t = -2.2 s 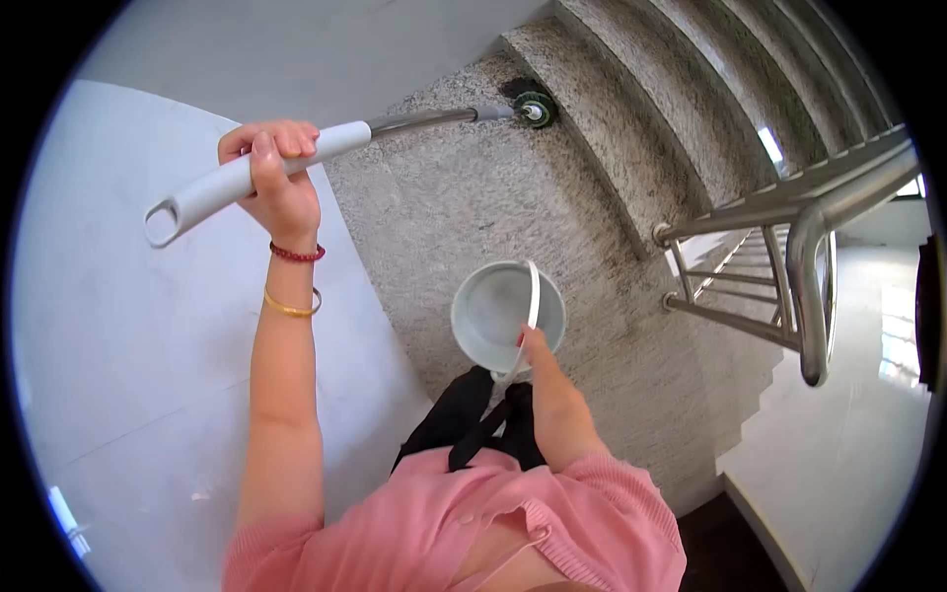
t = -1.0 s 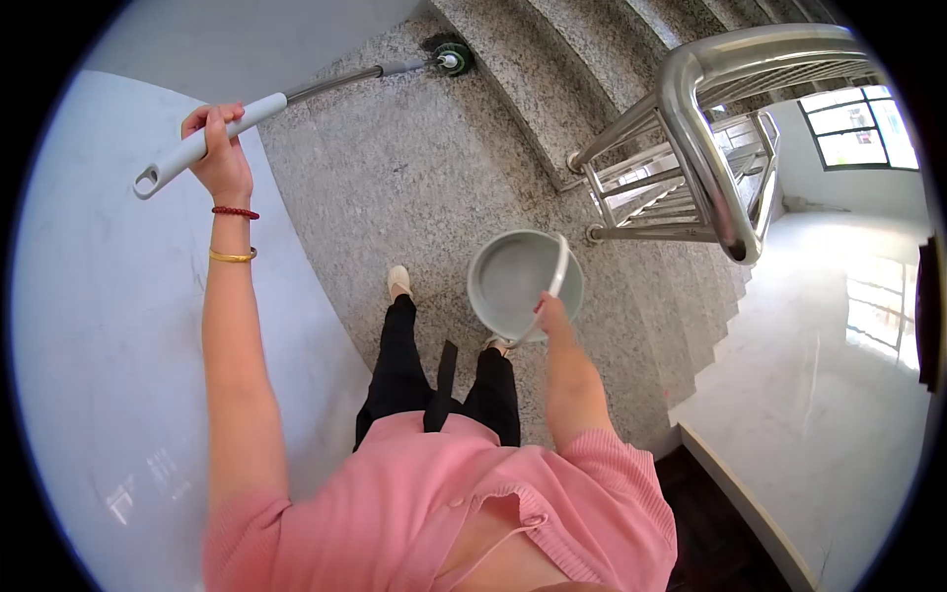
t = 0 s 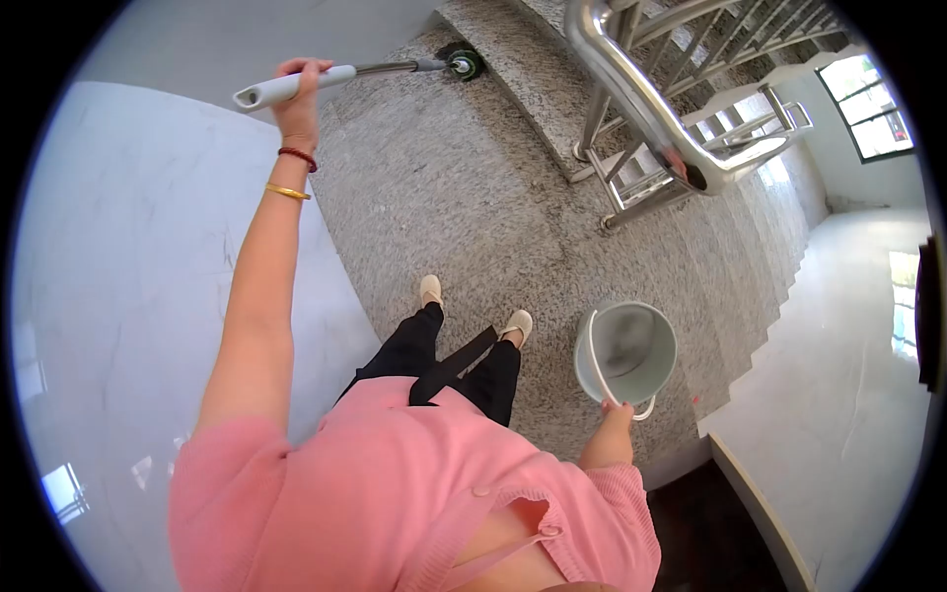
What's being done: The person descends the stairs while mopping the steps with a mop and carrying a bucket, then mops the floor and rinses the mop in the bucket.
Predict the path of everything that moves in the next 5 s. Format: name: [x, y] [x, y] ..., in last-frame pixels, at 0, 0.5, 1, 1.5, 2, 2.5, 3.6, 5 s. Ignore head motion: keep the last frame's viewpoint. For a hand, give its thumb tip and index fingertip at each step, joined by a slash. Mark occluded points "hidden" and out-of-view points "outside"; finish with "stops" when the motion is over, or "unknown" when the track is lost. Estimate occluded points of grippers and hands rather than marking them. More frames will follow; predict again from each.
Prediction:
string mop with metal pole and white grip: [377, 68] [316, 133] [258, 195] [196, 247] [215, 163] [225, 266] [232, 239] [229, 394]
pale green plastic bucket: [626, 352] [576, 343] [211, 270] stops
left hand: [315, 61]/[311, 59] [326, 197]/[317, 183] [199, 274]/[192, 265] [151, 295]/[148, 292] [192, 174]/[185, 172] [195, 307]/[190, 309] [195, 294]/[198, 300] [141, 532]/[140, 535]
right hand: [624, 395]/[618, 394] [571, 309]/[568, 313] [299, 157]/[308, 165] [228, 226]/[231, 227] [229, 163]/[231, 163] [245, 250]/[252, 241] [249, 233]/[252, 233] [260, 387]/[265, 389]

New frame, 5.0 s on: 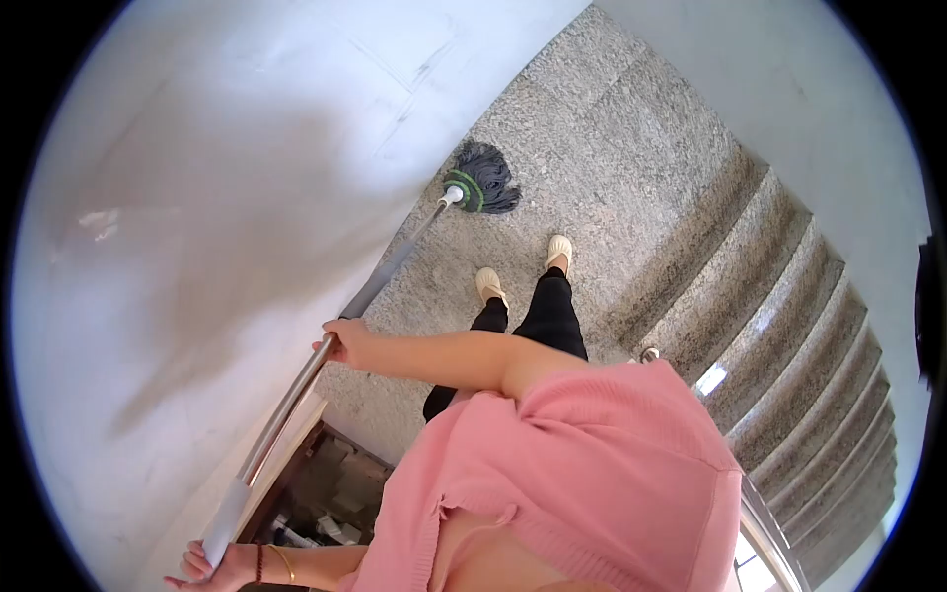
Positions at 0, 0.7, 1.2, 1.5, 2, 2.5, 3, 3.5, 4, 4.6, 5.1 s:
string mop with metal pole and white grip: [314, 370] [641, 150] [435, 299] [321, 374] [504, 287] [643, 307] [339, 387] [381, 372] [618, 400] [351, 431] [347, 423]
left hand: [180, 573]/[171, 569] [538, 213]/[546, 217] [222, 475]/[227, 474] [169, 566]/[169, 564] [263, 470]/[264, 469] [557, 418]/[554, 413] [199, 545]/[194, 540] [201, 560]/[193, 554] [508, 537]/[503, 534] [210, 572]/[208, 569] outside
right hand: [327, 322]/[329, 326] [632, 121]/[630, 126] [475, 227]/[479, 228] [358, 286]/[357, 291] [530, 220]/[529, 222] [661, 252]/[657, 252] [379, 298]/[378, 301] [402, 296]/[401, 296] [639, 327]/[636, 326] [393, 336]/[391, 336] [363, 333]/[360, 336]

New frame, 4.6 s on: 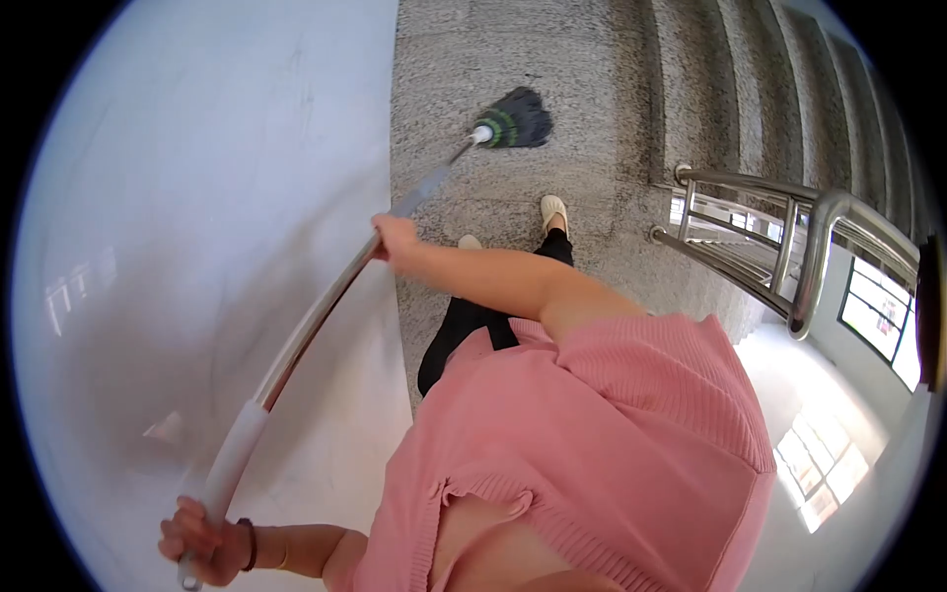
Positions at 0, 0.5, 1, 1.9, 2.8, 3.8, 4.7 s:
string mop with metal pole and white grip: [340, 284] [330, 272] [633, 227] [321, 398] [367, 434] [477, 580] [531, 578]
right hand: [375, 213]/[376, 218] [343, 223]/[344, 230] [618, 202]/[617, 207] [337, 306]/[341, 309] [366, 328]/[370, 329] [463, 534]/[463, 534] [510, 533]/[511, 532]

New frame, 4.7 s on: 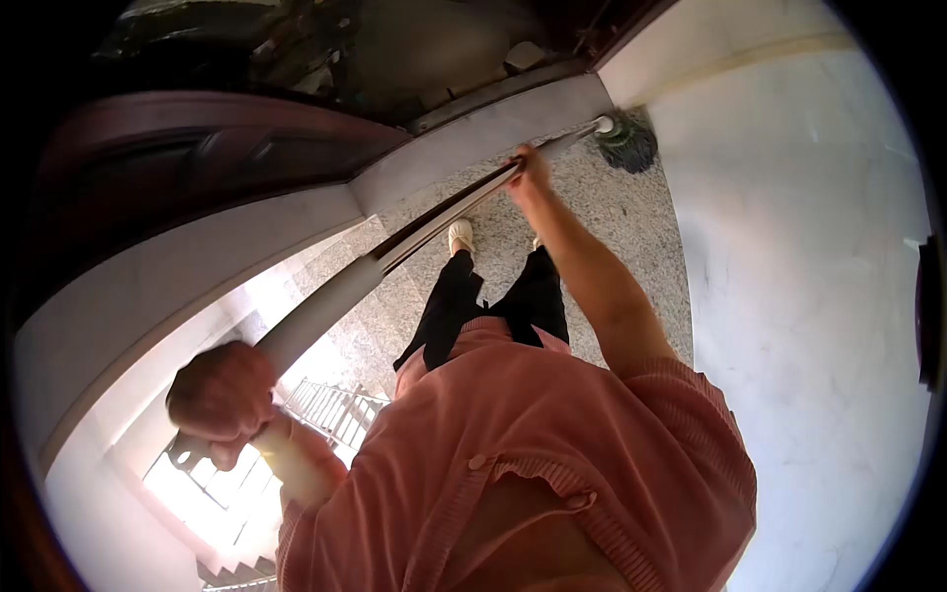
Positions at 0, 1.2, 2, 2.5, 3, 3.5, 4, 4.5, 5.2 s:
string mop with metal pole and white grip: [459, 203] [448, 118] [230, 366] [240, 338] [437, 174] [309, 297] [308, 276] [623, 157] [641, 348]
left hand: [224, 448]/[231, 431] [186, 264]/[194, 273] [183, 543]/[180, 536] [150, 544]/[136, 522] [225, 314]/[234, 319] [151, 471]/[157, 468] [104, 486]/[107, 473] [196, 208]/[231, 156] [636, 355]/[641, 348]
right hand: [515, 146]/[516, 152] [504, 92]/[508, 96] [266, 301]/[273, 308] [281, 274]/[283, 281] [504, 126]/[508, 133] [372, 231]/[372, 241] [355, 225]/[356, 229] [612, 142]/[606, 144] [650, 336]/[643, 336]

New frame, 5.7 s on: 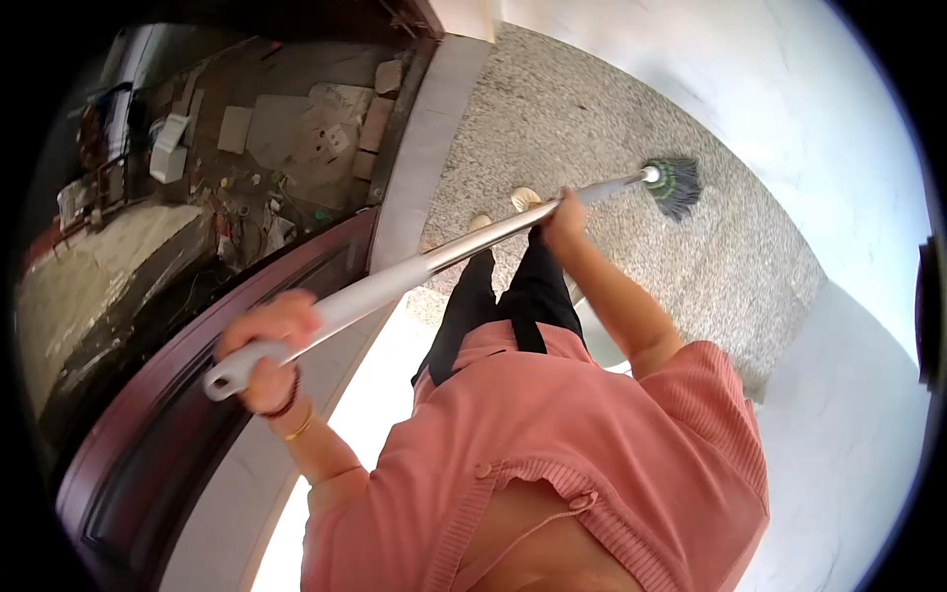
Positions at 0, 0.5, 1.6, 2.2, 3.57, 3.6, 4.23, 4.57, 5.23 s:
string mop with metal pole and white grip: [496, 232] [258, 340] [524, 281] [726, 341] [705, 489] [706, 507] outside [715, 561] [679, 589]
left hand: [273, 364]/[287, 334] [205, 591]/[190, 572] [209, 461]/[235, 415] [751, 413]/[754, 401] unknown
right hand: [564, 186]/[562, 192] [322, 220]/[323, 231] [564, 222]/[559, 223] [722, 301]/[715, 300] [669, 346]/[682, 340] [673, 355]/[686, 349] [672, 571]/[695, 558] [680, 442]/[698, 434] [592, 436]/[596, 433]

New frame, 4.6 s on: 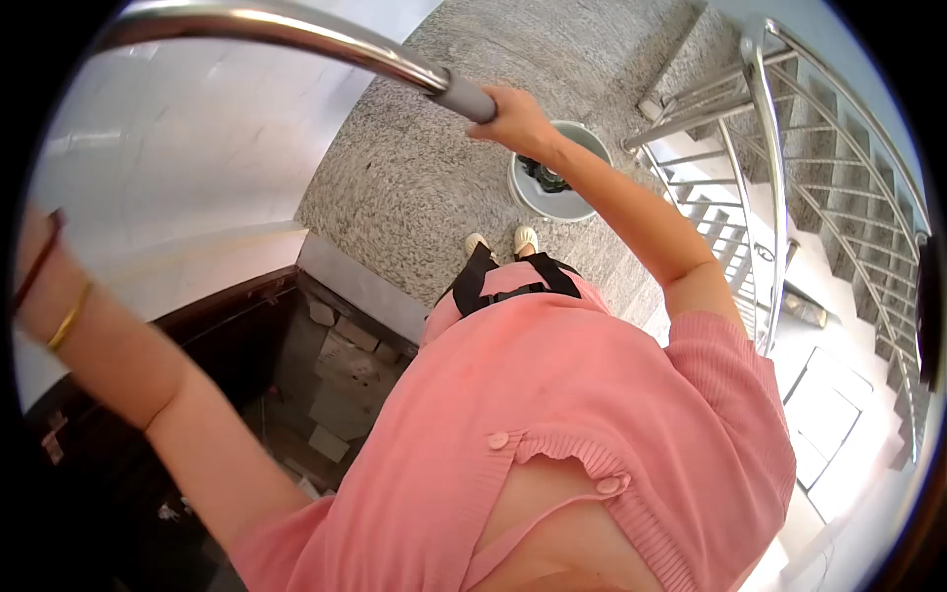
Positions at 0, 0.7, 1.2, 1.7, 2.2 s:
string mop with metal pole and white grip: [400, 64] [751, 88] [605, 16] [792, 53] [696, 61]
right hand: [472, 130]/[472, 105] [625, 216]/[630, 209] [636, 274]/[636, 274] [620, 316]/[620, 316] [633, 301]/[633, 301]

